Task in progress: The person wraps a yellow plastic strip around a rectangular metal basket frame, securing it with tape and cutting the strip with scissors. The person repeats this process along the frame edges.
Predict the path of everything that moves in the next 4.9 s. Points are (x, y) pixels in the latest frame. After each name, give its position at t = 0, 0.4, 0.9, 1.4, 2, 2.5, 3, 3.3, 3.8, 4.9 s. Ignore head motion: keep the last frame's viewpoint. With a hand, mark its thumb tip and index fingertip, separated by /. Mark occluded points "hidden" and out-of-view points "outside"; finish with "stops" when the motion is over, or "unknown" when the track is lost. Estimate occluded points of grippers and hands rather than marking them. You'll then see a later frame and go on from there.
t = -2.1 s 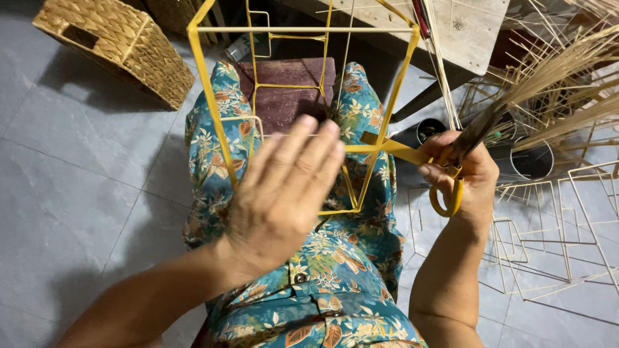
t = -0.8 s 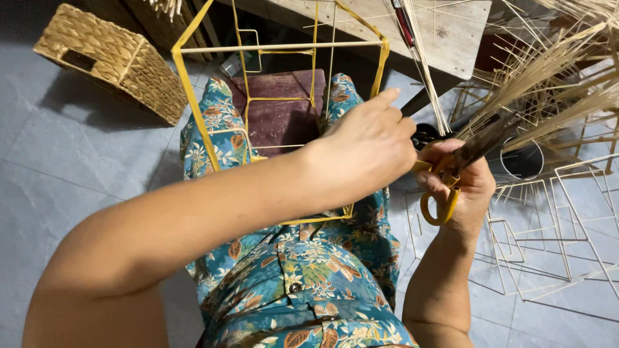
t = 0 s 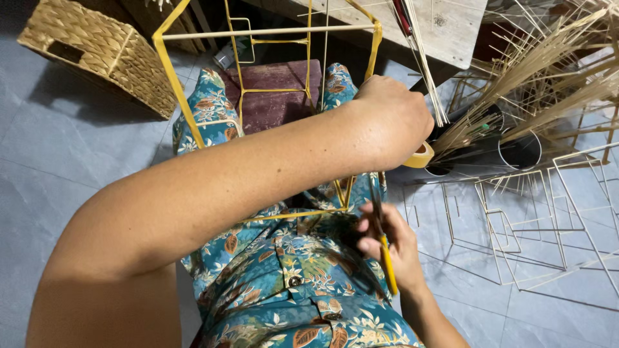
rectangular wire basket frame wrapped in yellow tape: (276, 102) (276, 102) (276, 102) (276, 102) (282, 107) (278, 105) (278, 108) (278, 106) (258, 97) (249, 94)
roll of yellow tape: (414, 153) (418, 153) (423, 145) (310, 111) (46, 31) (148, 99) (177, 103) (182, 104) (191, 153) (317, 147)
yellow-handled scissors: (382, 237) (373, 199) (372, 195) (415, 174) (387, 152) (375, 173) (366, 175) (366, 174) (443, 171) (394, 142)
left hand: (391, 146)/(401, 136) (393, 145)/(398, 134) (404, 136)/(402, 132) (407, 5)/(401, 13) (123, 91)/(115, 83) (173, 124)/(172, 112) (207, 130)/(206, 121) (211, 133)/(205, 123) (204, 226)/(202, 209) (208, 120)/(191, 106)
right hand: (358, 244)/(366, 210) (352, 203)/(358, 178) (352, 201)/(357, 179) (384, 167)/(399, 154) (358, 154)/(368, 139) (355, 175)/(360, 157) (351, 165)/(353, 154) (352, 166)/(354, 153) (412, 188)/(433, 136) (360, 166)/(368, 121)

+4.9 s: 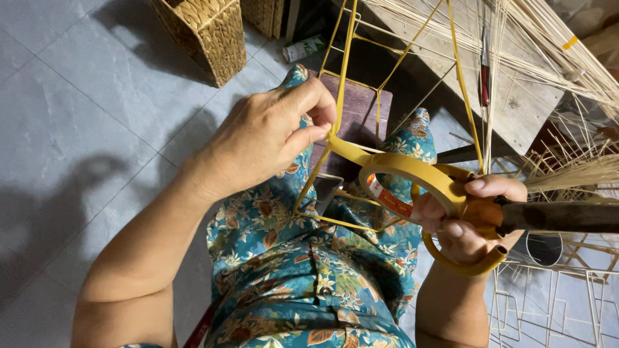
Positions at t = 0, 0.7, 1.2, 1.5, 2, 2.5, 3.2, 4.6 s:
rectangular wire basket frame wrapped in yellow tape: (382, 121) (383, 127) (379, 130) (376, 130) (384, 130) (381, 128) (371, 130) (372, 128)
roll of yellow tape: (411, 189) (451, 210) (519, 218) (496, 200) (470, 190) (450, 188) (456, 189) (483, 183)
yellow-handled scissors: (498, 217) (551, 212) (602, 230) (558, 218) (506, 196) (496, 194) (477, 195) (536, 232)
left hand: (328, 128)/(324, 111) (334, 145)/(345, 141) (316, 139)/(329, 125) (310, 137)/(321, 127) (332, 154)/(341, 137) (335, 150)/(337, 134) (450, 190)/(446, 187) (451, 189)/(461, 179)
right hand: (451, 224)/(477, 187) (520, 225)/(548, 194) (573, 240)/(597, 212) (527, 219)/(547, 198) (476, 195)/(499, 179) (463, 191)/(488, 175) (449, 195)/(471, 175) (509, 228)/(551, 207)

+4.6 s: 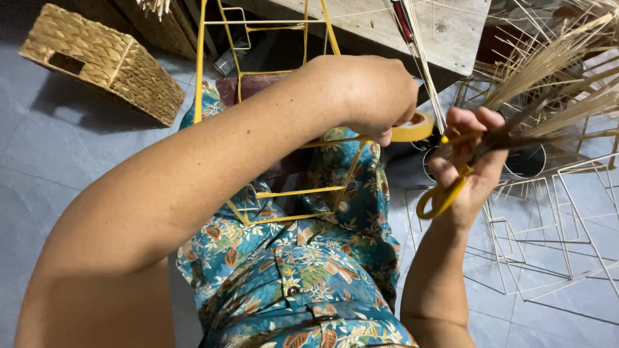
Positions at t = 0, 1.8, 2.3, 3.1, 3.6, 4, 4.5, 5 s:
rectangular wire basket frame wrapped in yellow tape: (280, 116) (273, 110) (280, 100) (321, 15) (306, 57) (295, 57) (282, 79) (275, 76)
roll of yellow tape: (408, 127) (222, 3) outside outside (258, 108) (249, 110) (230, 126) (241, 137)
yellow-handled scissors: (476, 155) (395, 138) (396, 119) (426, 152) (368, 177) (372, 180) (393, 166) (393, 141)
left hand: (380, 145)/(388, 130) outside outside (294, 32)/(284, 21) (273, 135)/(266, 126) (272, 141)/(260, 134) (260, 159)/(245, 151) (257, 185)/(244, 179)
right hand: (447, 162)/(485, 123) (368, 137)/(385, 116) (371, 127)/(378, 96) (420, 136)/(410, 120) (352, 179)/(358, 159) (356, 182)/(362, 165) (369, 171)/(378, 154) (361, 156)/(382, 124)

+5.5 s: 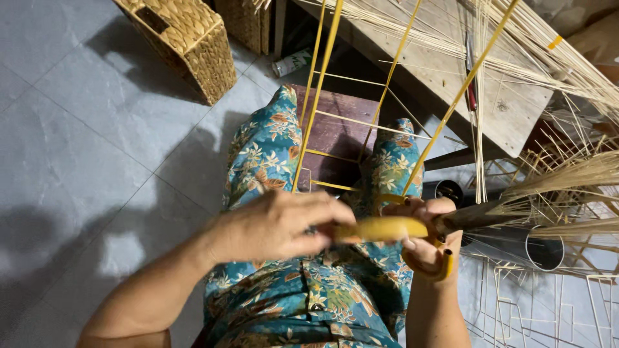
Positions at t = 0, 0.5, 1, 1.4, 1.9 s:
rectangular wire basket frame wrapped in yellow tape: (368, 106) (368, 106) (374, 103) (373, 109) (364, 120)
roll of yellow tape: (382, 230) (369, 156) (375, 146) (376, 146) (463, 181)
yellow-handled scissors: (440, 227) (439, 170) (442, 161) (445, 158) (525, 186)
left hand: (325, 231)/(341, 218) (299, 108)/(297, 91) (312, 100)/(306, 84) (323, 111)/(313, 101) (315, 110)/(301, 100)
right hand: (412, 246)/(420, 213) (403, 185)/(419, 158) (408, 173)/(424, 145) (409, 171)/(426, 144) (491, 199)/(505, 175)

